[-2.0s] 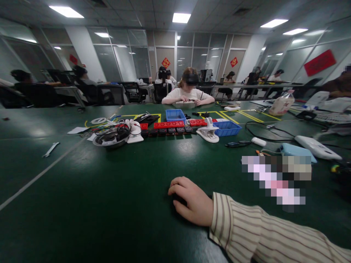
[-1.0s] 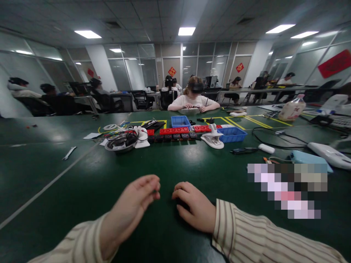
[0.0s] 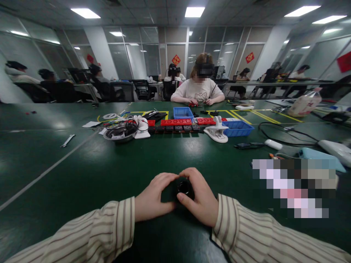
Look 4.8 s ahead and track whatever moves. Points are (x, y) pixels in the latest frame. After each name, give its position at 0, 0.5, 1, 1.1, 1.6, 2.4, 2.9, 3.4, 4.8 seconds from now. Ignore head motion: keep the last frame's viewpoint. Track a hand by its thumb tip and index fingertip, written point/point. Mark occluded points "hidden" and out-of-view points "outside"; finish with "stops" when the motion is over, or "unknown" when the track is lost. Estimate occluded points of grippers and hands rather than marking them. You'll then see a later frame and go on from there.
black lens barrel: (182, 191) (170, 195) (174, 195) (174, 195) (172, 198) (167, 201) (175, 201) (169, 200) (176, 205)
black lens ring: (184, 187) (175, 193) (180, 193) (180, 193) hidden hidden (180, 199) (176, 190) (182, 205)
left hand: (178, 202)/(182, 180) (177, 205)/(183, 190) (181, 207)/(181, 188) (180, 205)/(182, 191) (180, 213)/(184, 188) (178, 221)/(185, 195) (186, 220)/(184, 189) (179, 218)/(185, 192) (184, 227)/(186, 183)
right hand: (178, 193)/(178, 178) (187, 207)/(177, 212) (171, 201)/(178, 186) (174, 200)/(176, 189) (181, 215)/(170, 208) (184, 223)/(181, 228) (171, 206)/(177, 191) (184, 218)/(179, 227) (175, 218)/(173, 191)

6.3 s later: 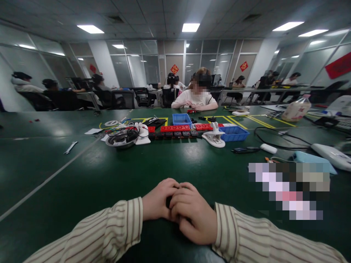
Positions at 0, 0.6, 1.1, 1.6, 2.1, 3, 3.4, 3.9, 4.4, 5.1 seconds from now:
black lens barrel: (169, 202) (176, 205) (169, 204) (175, 206) (169, 206) (166, 207) (174, 209) (170, 208) (171, 207) (118, 162)
black lens ring: hidden (179, 204) (172, 200) (179, 206) hidden hidden (180, 209) (178, 210) (177, 207) (189, 179)
left hand: (180, 219)/(182, 204) (187, 232)/(180, 194) (178, 221)/(182, 202) (184, 227)/(181, 197) (178, 227)/(187, 200) (175, 227)/(182, 204) (181, 231)/(186, 190) (176, 224)/(180, 206) (178, 227)/(186, 195) (125, 164)/(116, 164)
right hand: (182, 220)/(176, 222) (170, 214)/(175, 197) (184, 227)/(182, 236) (170, 212)/(175, 201) (183, 230)/(181, 238) (181, 230)/(170, 229) (173, 223)/(170, 199) (178, 217)/(170, 207) (172, 220)/(169, 199) (186, 184)/(185, 171)

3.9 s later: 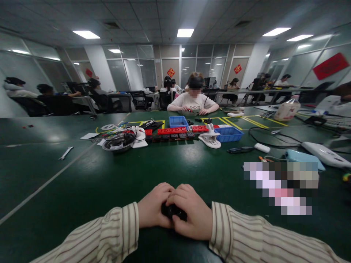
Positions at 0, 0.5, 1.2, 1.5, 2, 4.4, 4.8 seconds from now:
black lens barrel: (167, 210) (169, 209) (115, 166) (85, 168) stops
black lens ring: (175, 211) (174, 208) (187, 179) (185, 180) (183, 183) hidden hidden
left hand: (173, 225)/(177, 207) (176, 229)/(182, 196) (122, 168)/(113, 169) (93, 167)/(78, 172) (172, 190)/(169, 170) (100, 154)/(95, 148) (160, 205)/(161, 182)
right hand: (175, 218)/(167, 209) (169, 221)/(166, 200) (183, 185)/(182, 173) (182, 185)/(183, 178) (179, 190)/(178, 177) (182, 187)/(180, 179) (200, 186)/(195, 171)

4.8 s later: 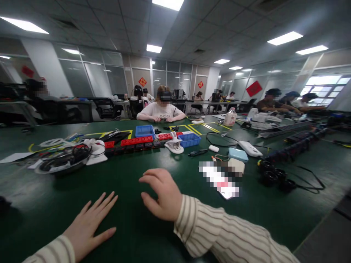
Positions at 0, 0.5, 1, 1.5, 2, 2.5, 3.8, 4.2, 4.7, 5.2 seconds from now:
black round lens assembly: (269, 178) (269, 178) (261, 172) (262, 215) (142, 210) (133, 183) (121, 231) (116, 244) (118, 240) (118, 240)
left hand: (117, 226)/(119, 199) (116, 226)/(118, 198) (116, 225)/(118, 198) (117, 225)/(119, 197) (113, 222)/(114, 196) (110, 214)/(109, 188) (129, 242)/(129, 223) (127, 255)/(132, 227) (129, 250)/(132, 226) (130, 252)/(132, 226)

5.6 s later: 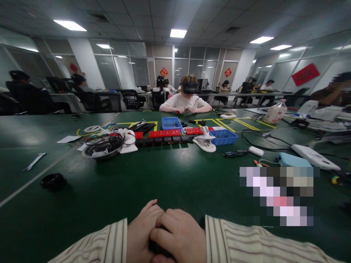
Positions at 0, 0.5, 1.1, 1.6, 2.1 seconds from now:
black round lens assembly: (157, 248) (164, 241) (158, 231) (161, 241) (154, 237)
left hand: (168, 256)/(168, 233) outside/(173, 224) outside/(174, 216) (165, 260)/(171, 227) outside/(172, 212)
right hand: outside/(153, 239) outside/(156, 226) outside (155, 259)/(156, 240) (161, 252)/(155, 243)

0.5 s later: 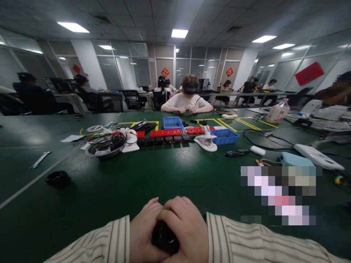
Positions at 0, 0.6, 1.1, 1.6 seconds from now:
black round lens assembly: (165, 237) (159, 228) (162, 238) (155, 233)
left hand: (172, 260)/(174, 222) (165, 260)/(175, 214) (166, 256)/(172, 224) (168, 259)/(173, 209)
right hand: outside/(157, 223) outside/(155, 261) (157, 254)/(157, 236) (163, 247)/(156, 239)

